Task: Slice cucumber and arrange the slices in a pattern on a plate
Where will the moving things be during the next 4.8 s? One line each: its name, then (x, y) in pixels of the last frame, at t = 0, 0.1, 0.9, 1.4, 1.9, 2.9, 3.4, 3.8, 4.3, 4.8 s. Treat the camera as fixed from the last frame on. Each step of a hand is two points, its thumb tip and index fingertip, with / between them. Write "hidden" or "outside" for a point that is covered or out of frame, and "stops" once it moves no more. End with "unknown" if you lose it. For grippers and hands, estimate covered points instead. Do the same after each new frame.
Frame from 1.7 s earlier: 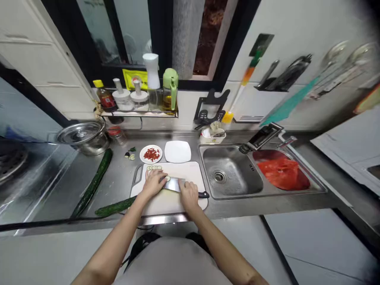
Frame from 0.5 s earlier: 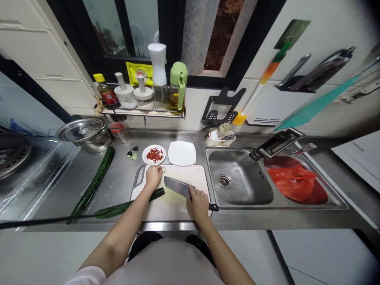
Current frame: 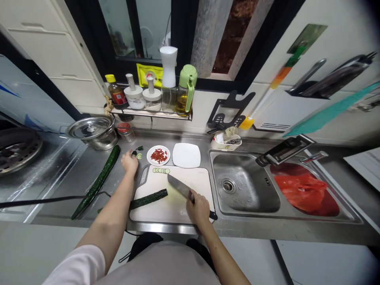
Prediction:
black-handled kitchen knife: (186, 192) (187, 193) (186, 191) (185, 193) (186, 193) (186, 192) (185, 193) (184, 194) (177, 201) (175, 203)
long cucumber with a cut end: (134, 204) (134, 204) (134, 204) (132, 205) (122, 193) (120, 191) stops
small dark green cucumber end piece: (134, 154) (134, 153) (157, 175) (145, 188) (149, 186) (156, 183) (165, 187) (164, 191) stops
left hand: (133, 155)/(131, 150) (134, 153)/(132, 148) (158, 176)/(157, 171) (149, 197)/(153, 194) (139, 183)/(133, 178) (157, 181)/(158, 175) (165, 187)/(162, 184) (165, 193)/(165, 190) stops
right hand: (192, 200)/(191, 191) (192, 200)/(191, 191) (190, 196)/(189, 192) (190, 198)/(189, 194) (190, 200)/(189, 194) (190, 198)/(189, 193) (190, 199)/(187, 194) (187, 200)/(185, 202) (182, 208)/(181, 207) (180, 210)/(178, 210)

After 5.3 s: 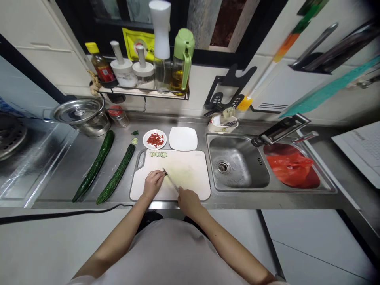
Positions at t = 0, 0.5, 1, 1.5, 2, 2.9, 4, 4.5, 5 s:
black-handled kitchen knife: (176, 188) (174, 184) (168, 179) (169, 179) (166, 173) (176, 188) (188, 181) (193, 179) (192, 178)
thin round cucumber slice: hidden hidden hidden hidden hidden hidden (176, 170) (167, 157) (169, 154)
left hand: (165, 176)/(166, 174) (165, 175)/(166, 174) (164, 175)/(166, 174) (163, 175)/(165, 173) (163, 175)/(165, 174) (163, 175)/(165, 174) (175, 169)/(175, 167) (164, 157)/(165, 155) (165, 154)/(167, 154)
right hand: (181, 196)/(179, 193) (179, 191)/(176, 190) (174, 185)/(172, 184) (174, 186)/(172, 184) (168, 177)/(167, 177) (182, 195)/(180, 195) (189, 187)/(189, 174) (196, 188)/(197, 177) (195, 186)/(196, 175)

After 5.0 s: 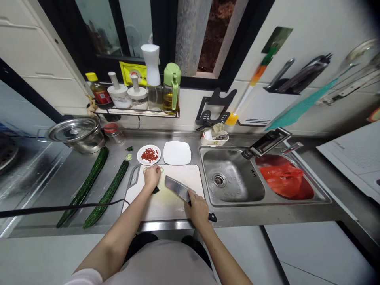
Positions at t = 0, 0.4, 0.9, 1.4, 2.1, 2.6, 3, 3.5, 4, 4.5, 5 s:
black-handled kitchen knife: (185, 193) (184, 194) (180, 192) (168, 194) (164, 197) (166, 202) (164, 198) (160, 191) (157, 188) (158, 189) (164, 197)
left hand: (158, 169)/(160, 169) (158, 169)/(159, 167) (146, 184)/(147, 181) (155, 192)/(158, 189) stops
right hand: (188, 202)/(189, 190) (188, 202)/(189, 191) (184, 200)/(183, 194) (172, 200)/(172, 202) (169, 205)/(168, 204) (172, 210)/(170, 209) (170, 206)/(168, 206) (165, 201)/(163, 200) (161, 196)/(160, 194) (162, 198)/(161, 196) (168, 206)/(166, 205)

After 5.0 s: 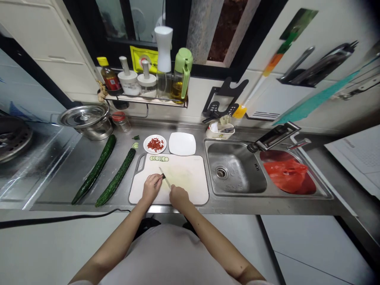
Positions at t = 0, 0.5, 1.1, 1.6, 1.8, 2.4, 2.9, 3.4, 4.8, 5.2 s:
black-handled kitchen knife: (169, 184) (169, 183) (187, 178) (189, 181) (189, 183) (191, 184) (192, 183) (193, 179) (191, 179) (194, 179)
small dark green cucumber end piece: (163, 176) (164, 176) (162, 177) (162, 177) (162, 177) (162, 177) (162, 177) (160, 175) (128, 141) (129, 142)
thin round cucumber slice: hidden hidden (183, 172) (178, 173) (178, 175) (169, 160) stops
left hand: (161, 178)/(164, 177) (161, 178)/(163, 176) (157, 172)/(157, 168) (178, 174)/(179, 169) (179, 174)/(178, 173) (167, 159)/(168, 157) (164, 158)/(166, 156) (163, 176)/(161, 172) (132, 141)/(128, 138) (132, 142)/(130, 140)
right hand: (173, 192)/(172, 191) (174, 190)/(172, 190) (193, 185)/(190, 178) (191, 186)/(186, 176) (191, 187)/(187, 178) (197, 191)/(194, 181) (197, 190)/(195, 180) (199, 188)/(196, 179) (196, 186)/(194, 178) (199, 187)/(197, 179)

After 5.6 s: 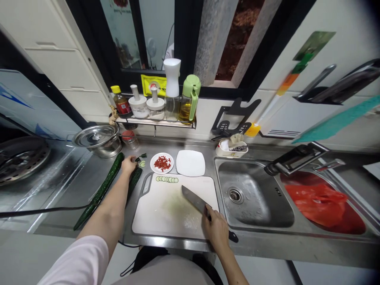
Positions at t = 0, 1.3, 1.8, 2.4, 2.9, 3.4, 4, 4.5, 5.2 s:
black-handled kitchen knife: (203, 206) (201, 216) (195, 214) (190, 218) (188, 217) (184, 216) (184, 216) (184, 213) (190, 211)
thin round cucumber slice: (176, 180) (175, 181) (169, 196) stops
left hand: (136, 162)/(135, 157) (175, 181)/(177, 181) (166, 197)/(167, 194) stops
right hand: (208, 216)/(206, 205) (208, 228)/(205, 216) (199, 219)/(199, 221) (194, 223)/(195, 223) (195, 223)/(194, 223) (195, 224)/(191, 222) (194, 224)/(189, 222) (194, 223)/(190, 220) (194, 211)/(191, 212)

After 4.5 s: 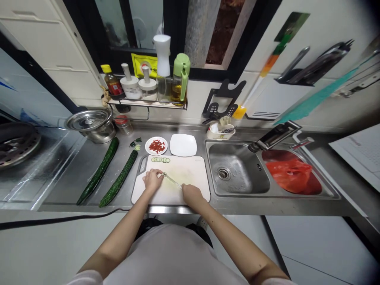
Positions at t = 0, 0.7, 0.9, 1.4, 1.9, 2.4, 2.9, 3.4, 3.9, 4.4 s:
black-handled kitchen knife: (179, 184) (184, 182) (184, 181) (191, 185) (190, 184) (191, 184) (193, 186) (195, 187) (193, 186) (182, 188)
thin round cucumber slice: (168, 160) (168, 160) (168, 160) (168, 160) (168, 160) (168, 160) (168, 160) (169, 160) (169, 169) (165, 176)
thin round cucumber slice: (164, 174) (165, 174) (164, 174) (164, 175) (154, 166) stops
left hand: (163, 174)/(162, 173) (162, 175)/(162, 173) (162, 175)/(162, 173) (163, 174)/(163, 173) (152, 165)/(152, 165) (150, 164)/(151, 166) (168, 160)/(169, 157) (168, 160)/(169, 159) (166, 167)/(167, 166) (161, 174)/(163, 173)
right hand: (188, 191)/(184, 190) (188, 181)/(185, 183) (188, 181)/(186, 183) (196, 189)/(196, 191) (194, 188)/(195, 191) (195, 188)/(195, 191) (197, 189)/(197, 192) (199, 191)/(199, 194) (197, 190)/(197, 192) (186, 193)/(187, 193)

